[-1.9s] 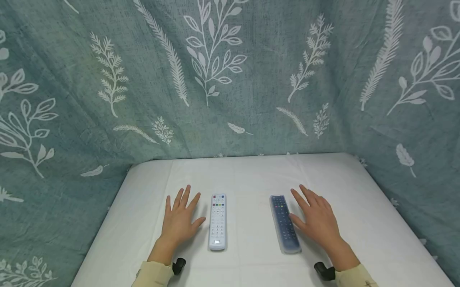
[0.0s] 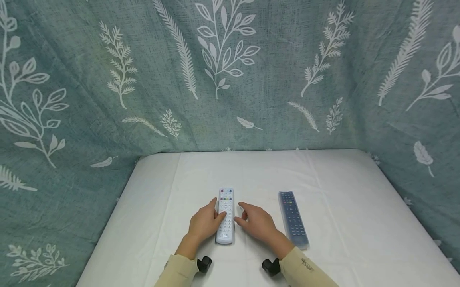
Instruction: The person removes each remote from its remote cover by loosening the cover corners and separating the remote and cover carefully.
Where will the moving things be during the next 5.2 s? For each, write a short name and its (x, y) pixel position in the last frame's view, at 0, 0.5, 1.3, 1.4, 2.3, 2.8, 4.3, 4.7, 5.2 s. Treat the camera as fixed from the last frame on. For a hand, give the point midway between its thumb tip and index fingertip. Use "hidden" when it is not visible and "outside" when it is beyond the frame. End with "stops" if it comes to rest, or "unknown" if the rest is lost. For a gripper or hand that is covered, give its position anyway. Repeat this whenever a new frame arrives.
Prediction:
white remote control: (226, 216) (226, 215) (232, 214) (234, 213) (252, 211) (254, 210) (253, 205) (250, 207) (252, 213)
translucent silicone remote cover: (226, 218) (226, 217) (232, 216) (234, 215) (252, 213) (254, 212) (253, 206) (250, 208) (252, 214)
left hand: (226, 203) (227, 205) (233, 203) (234, 202) (252, 202) (253, 202) (250, 196) (253, 199) (255, 198)
right hand: (242, 209) (238, 208) (243, 206) (245, 206) (263, 205) (264, 206) (263, 203) (263, 204) (264, 209)

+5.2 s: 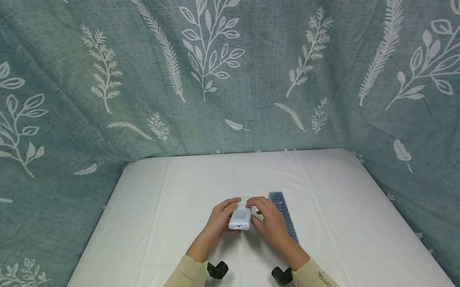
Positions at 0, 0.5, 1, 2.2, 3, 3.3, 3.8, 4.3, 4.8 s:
left hand: (244, 199) (243, 199) (241, 197) (245, 199) (252, 188) stops
right hand: (253, 209) (254, 207) (255, 201) (253, 187) (254, 187) (255, 189) stops

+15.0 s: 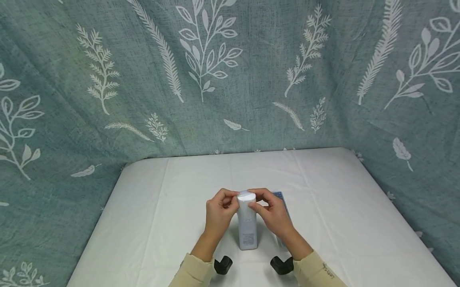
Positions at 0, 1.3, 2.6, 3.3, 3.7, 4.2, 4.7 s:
left hand: (242, 195) (242, 193) (249, 191) (249, 196) (248, 200) (249, 203) (248, 206)

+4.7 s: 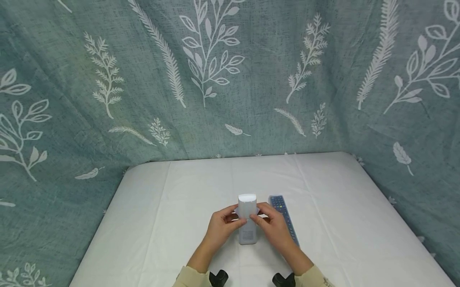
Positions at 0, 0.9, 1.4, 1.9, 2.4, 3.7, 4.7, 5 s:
translucent silicone remote cover: (247, 228) (249, 234) (249, 232) (249, 231) (249, 231) (244, 228) (231, 212) (231, 210)
left hand: (249, 210) (252, 217) (253, 223) (252, 225) (252, 229) (250, 220) (240, 213) (237, 212)
right hand: (254, 209) (256, 218) (255, 223) (256, 225) (255, 227) (253, 219) (262, 207) (262, 205)

